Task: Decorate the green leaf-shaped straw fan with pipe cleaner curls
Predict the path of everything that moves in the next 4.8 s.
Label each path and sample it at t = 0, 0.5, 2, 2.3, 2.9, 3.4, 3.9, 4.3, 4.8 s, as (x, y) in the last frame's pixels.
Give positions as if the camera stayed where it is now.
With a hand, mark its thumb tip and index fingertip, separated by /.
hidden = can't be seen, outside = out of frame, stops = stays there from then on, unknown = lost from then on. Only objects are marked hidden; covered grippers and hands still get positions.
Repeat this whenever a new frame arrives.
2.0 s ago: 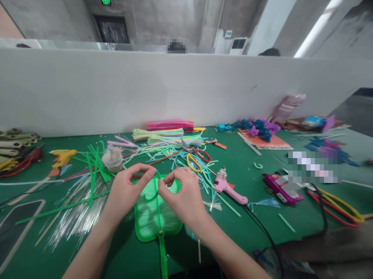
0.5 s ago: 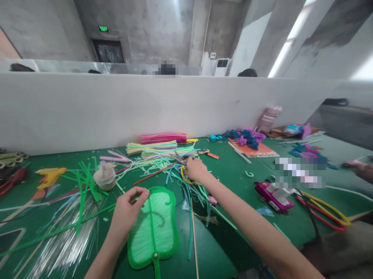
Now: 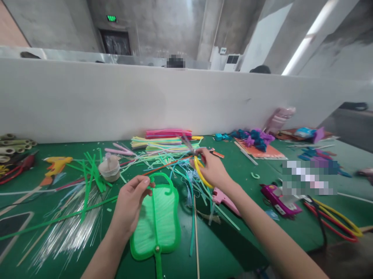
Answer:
short green pipe cleaner piece: (161, 176) (178, 182) (164, 183) (168, 185) (171, 186) (170, 185) (174, 188) (172, 188) (169, 197)
red and yellow scissors: (196, 160) (189, 204) (183, 172) (187, 173) stops
left hand: (150, 178)/(150, 182) (166, 182)/(166, 186) (164, 182)/(164, 185) (167, 185)/(166, 188) (171, 185)/(170, 188) (168, 185)/(167, 187) (169, 192)/(173, 189) (171, 190)/(170, 191) (168, 195)/(168, 196)
right hand: (194, 164)/(196, 156) (181, 203)/(178, 196) (185, 179)/(185, 168) (174, 186)/(172, 179) (175, 188)/(174, 186) (172, 188)/(173, 186) (175, 193)/(176, 193) (174, 193)/(174, 193) (172, 198)/(172, 199)

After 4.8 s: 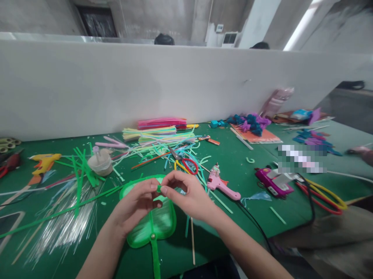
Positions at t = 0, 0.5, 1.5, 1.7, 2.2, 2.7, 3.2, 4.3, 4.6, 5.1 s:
short green pipe cleaner piece: (159, 188) (160, 190) (166, 187) (165, 188) (141, 175) (139, 177) (141, 175) stops
pink hot glue gun: (219, 184) (219, 184) (219, 184) (219, 184) (215, 182) (225, 161) (171, 164) stops
left hand: (159, 186)/(159, 187) (162, 187)/(165, 186) (165, 188)/(165, 189) (164, 189)/(164, 190) (141, 173)/(140, 172) (140, 174)/(140, 178) (141, 174)/(142, 176) (138, 172)/(139, 173) stops
right hand: (162, 189)/(162, 190) (163, 189)/(161, 191) (167, 187)/(166, 189) (165, 187)/(164, 190) (223, 189)/(219, 179) (213, 164)/(216, 173) (169, 172)/(168, 174) (173, 174)/(170, 176) stops

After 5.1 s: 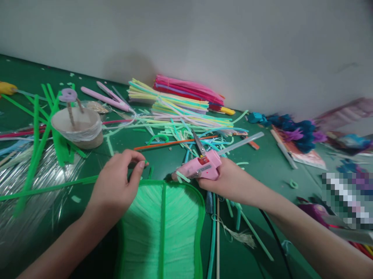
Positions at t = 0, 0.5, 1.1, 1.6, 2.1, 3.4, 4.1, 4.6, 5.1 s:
short green pipe cleaner piece: (146, 164) (145, 160) (157, 177) (159, 179) (160, 184) (170, 180) (165, 178) (173, 172) (165, 179)
pink hot glue gun: (201, 167) (204, 165) (242, 190) (261, 202) (268, 205) stops
left hand: (144, 162)/(143, 162) (143, 161)/(144, 160) (155, 176)/(156, 174) (160, 178)/(155, 170) (161, 180)/(154, 166) (160, 183)/(165, 177) (151, 176)/(149, 177) (105, 139)/(109, 154) (162, 177)/(158, 182)
right hand: (203, 181)/(194, 179) (205, 179)/(192, 174) (245, 192)/(246, 183) (252, 191)/(245, 182) (168, 186)/(165, 185) (172, 182)/(171, 185) (168, 182)/(168, 183) (177, 173)/(173, 177) (170, 178)/(167, 183)

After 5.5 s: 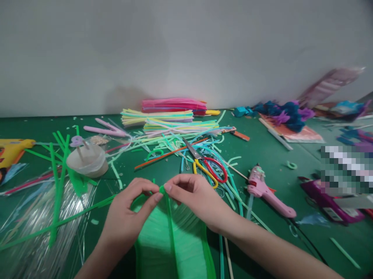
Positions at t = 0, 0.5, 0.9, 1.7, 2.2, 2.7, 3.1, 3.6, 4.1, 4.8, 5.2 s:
left hand: (158, 194)/(159, 194) (157, 193)/(164, 189) (157, 194)/(161, 191) (157, 188)/(157, 186) (158, 186)/(156, 188) (158, 186)/(157, 188) (160, 188)/(159, 191) (158, 193)/(158, 191) (163, 191)/(161, 186) (157, 187)/(160, 185) (157, 186)/(160, 185)
right hand: (162, 187)/(164, 194) (162, 188)/(163, 197) (161, 189)/(164, 197) (169, 185)/(170, 189) (163, 187)/(162, 191) (162, 190)/(162, 193) (164, 190)/(166, 194) (170, 186)/(172, 192) (167, 185)/(169, 192) (171, 189)/(171, 193) (172, 188)/(176, 190)

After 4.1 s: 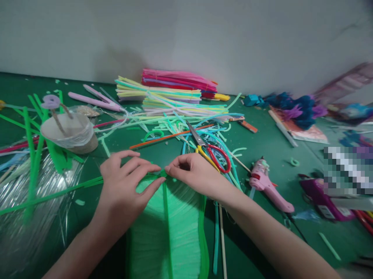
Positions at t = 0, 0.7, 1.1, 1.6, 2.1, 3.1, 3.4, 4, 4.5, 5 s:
green leaf-shaped fan: (167, 229) (167, 229) (167, 229) (167, 229) (167, 228) (169, 229) (171, 230) (168, 233) (176, 239) (181, 240)
short green pipe cleaner piece: (164, 174) (164, 176) (163, 177) (161, 176) (161, 176) (163, 182) (163, 183) (165, 181) (172, 184) (176, 188)
left hand: (161, 175)/(158, 170) (154, 170)/(157, 168) (154, 170)/(157, 168) (154, 172)/(155, 169) (156, 173)/(158, 172) (161, 183)/(159, 181) (162, 185)/(160, 182) (163, 187)/(160, 178) (179, 188)/(167, 196) (182, 191)/(172, 197)
right hand: (166, 169)/(168, 177) (170, 174)/(169, 179) (170, 173)/(174, 176) (168, 178)/(165, 174) (167, 178)/(165, 177) (170, 187)/(166, 180) (170, 188)/(167, 185) (172, 197)/(167, 175) (180, 189)/(173, 183) (183, 191)/(181, 187)

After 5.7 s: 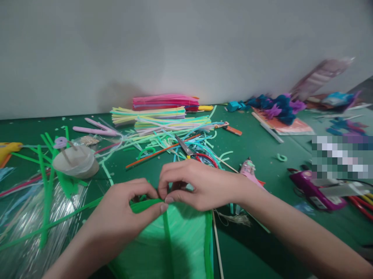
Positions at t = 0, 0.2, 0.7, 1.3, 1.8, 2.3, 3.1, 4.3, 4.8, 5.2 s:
green leaf-shaped fan: (167, 242) (168, 242) (171, 244) (171, 244) (169, 246) (171, 248) (174, 254) (161, 232) (168, 237) (175, 170)
short green pipe cleaner piece: (163, 201) (163, 200) (164, 199) (165, 198) (166, 201) (168, 199) (165, 202) (141, 169) (147, 164) (175, 105)
left hand: (168, 202)/(163, 209) (167, 201)/(161, 207) (168, 200)/(164, 206) (164, 205)/(163, 199) (167, 201)/(164, 207) (167, 200)/(164, 206) (166, 198)/(169, 202) (138, 170)/(139, 170) (152, 173)/(149, 165) (79, 140)/(138, 142)
right hand: (171, 198)/(166, 205) (173, 196)/(167, 203) (168, 199)/(171, 201) (173, 202)/(167, 195) (172, 204)/(172, 203) (175, 195)/(168, 187) (165, 210)/(173, 204) (194, 205)/(178, 196) (208, 210)/(187, 193) (216, 162)/(200, 151)

